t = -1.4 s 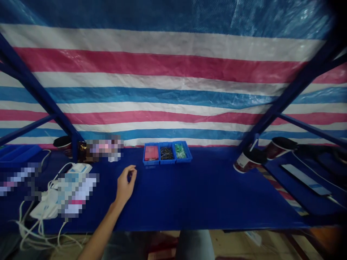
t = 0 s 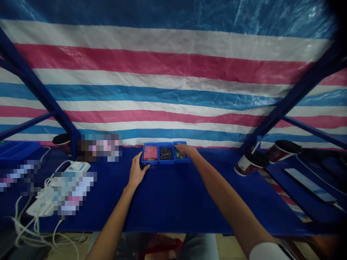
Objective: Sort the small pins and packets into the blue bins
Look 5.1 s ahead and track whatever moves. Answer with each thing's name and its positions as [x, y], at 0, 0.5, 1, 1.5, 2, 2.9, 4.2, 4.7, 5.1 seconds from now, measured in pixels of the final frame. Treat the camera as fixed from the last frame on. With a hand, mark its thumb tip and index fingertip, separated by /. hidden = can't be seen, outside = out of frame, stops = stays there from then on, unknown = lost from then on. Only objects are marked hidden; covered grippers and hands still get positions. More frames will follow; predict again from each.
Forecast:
bunch of small green packets: [179, 152] [179, 151] [165, 178] [157, 184] [156, 184] [160, 183] [158, 186] stops
left hand: [148, 164]/[142, 152] [145, 163]/[140, 152] [140, 164]/[138, 153] [146, 168]/[149, 167] [140, 197]/[143, 175] [163, 193]/[161, 174] unknown
right hand: [180, 158]/[175, 150] [179, 156]/[177, 151] [163, 180]/[162, 172] [169, 178]/[173, 164] [167, 178]/[170, 167] [173, 176]/[171, 176] [176, 177]/[175, 177] [177, 176]/[176, 176] [172, 172]/[174, 172]

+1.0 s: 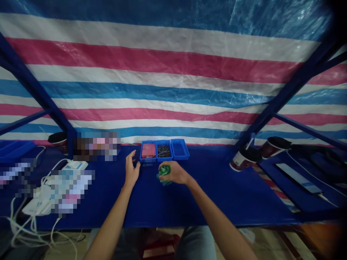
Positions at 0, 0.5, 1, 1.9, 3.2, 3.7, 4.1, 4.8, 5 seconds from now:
bunch of small green packets: [164, 174] [156, 180] [154, 180] [159, 179] [158, 181] stops
small green plastic packet: hidden hidden hidden [170, 175] [171, 176] [172, 175] [169, 171] [159, 169] [158, 169]
left hand: [138, 162]/[136, 151] [145, 165]/[148, 164] [139, 193]/[142, 172] [161, 189]/[159, 171] unknown
right hand: [161, 176]/[161, 169] [168, 174]/[171, 161] [165, 175]/[169, 164] [171, 173]/[169, 173] [174, 173]/[173, 173] [175, 173]/[174, 173] [171, 168]/[173, 169] [162, 167]/[166, 169] [161, 167]/[164, 169]

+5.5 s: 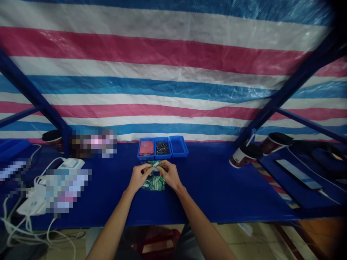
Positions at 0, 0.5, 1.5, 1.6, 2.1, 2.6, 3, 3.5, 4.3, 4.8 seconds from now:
left hand: [153, 168]/[153, 170] [153, 168]/[152, 170] [153, 168]/[152, 170] [153, 168]/[152, 170] [154, 168]/[152, 170] [154, 169]/[152, 170] [155, 169]/[152, 172] [154, 169]/[150, 176] [155, 170]/[153, 164] [151, 166]/[152, 163]

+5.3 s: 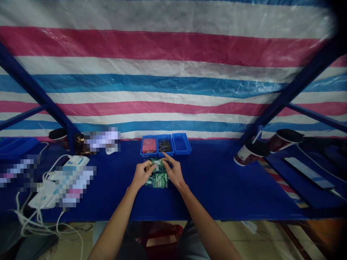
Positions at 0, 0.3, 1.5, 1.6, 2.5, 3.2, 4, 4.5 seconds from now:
small green plastic packet: [158, 165] [157, 165] [161, 162] [171, 150] [178, 141] stops
left hand: [156, 166]/[153, 171] [156, 166]/[153, 170] [154, 165]/[154, 168] [153, 164]/[153, 166] [152, 163]/[153, 165] stops
right hand: [164, 162]/[161, 153] [159, 166]/[159, 164] [166, 159]/[167, 160] [175, 150]/[176, 150] [181, 139]/[181, 139] [172, 163]/[175, 164] [170, 168]/[171, 167] [171, 169]/[175, 166]

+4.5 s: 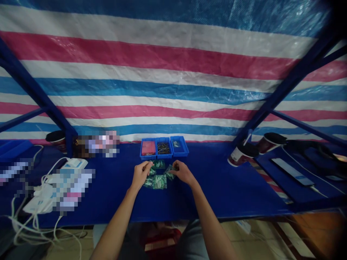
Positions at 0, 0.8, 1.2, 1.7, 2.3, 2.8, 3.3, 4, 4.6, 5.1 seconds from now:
small green plastic packet: [170, 173] [156, 165] stops
left hand: [151, 163]/[154, 166] [153, 166]/[150, 175] [155, 168]/[153, 173] [155, 167]/[150, 175] [154, 167]/[152, 174] [155, 167]/[153, 171] [154, 167]/[153, 170] [154, 167]/[150, 173] stops
right hand: [170, 171]/[174, 168] [155, 168]/[159, 171] [157, 168]/[162, 172] [157, 168]/[157, 169] [156, 168]/[156, 169] [157, 168]/[157, 170] [157, 168]/[156, 168] [155, 168]/[156, 170] [156, 166]/[159, 170] [156, 169]/[159, 173]

